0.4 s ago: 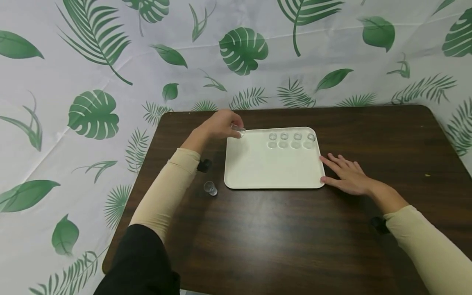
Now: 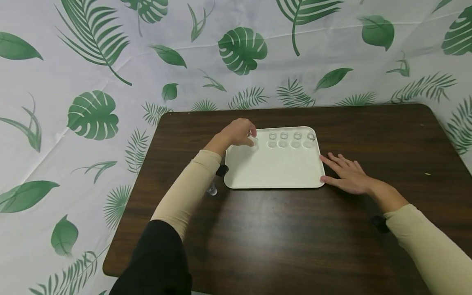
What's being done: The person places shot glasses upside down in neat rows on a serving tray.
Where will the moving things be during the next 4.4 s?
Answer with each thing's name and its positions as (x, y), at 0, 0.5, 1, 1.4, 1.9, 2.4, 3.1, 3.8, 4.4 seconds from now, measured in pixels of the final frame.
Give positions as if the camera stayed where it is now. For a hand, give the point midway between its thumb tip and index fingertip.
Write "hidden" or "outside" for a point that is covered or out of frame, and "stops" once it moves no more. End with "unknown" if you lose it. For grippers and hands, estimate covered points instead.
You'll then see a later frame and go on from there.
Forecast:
clear shot glass: (252, 140) (262, 141) stops
clear shot glass: (212, 190) (212, 190) (212, 190) (212, 190) (212, 190) (212, 190) (212, 190) (208, 188) (200, 188)
left hand: (256, 141) (263, 143) (266, 142) (264, 139) (250, 136) (221, 142) (204, 177) (213, 188) (205, 188)

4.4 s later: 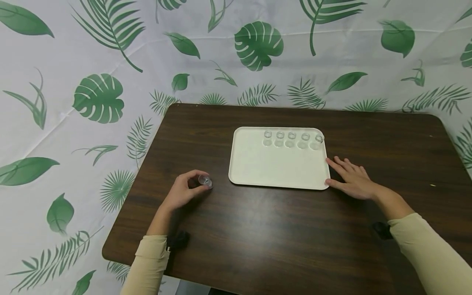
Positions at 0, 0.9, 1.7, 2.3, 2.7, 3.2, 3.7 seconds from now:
clear shot glass: (206, 181) (206, 140) (238, 137) (250, 137) (254, 138) stops
left hand: (210, 182) (210, 143) (241, 138) (255, 137) (259, 139) stops

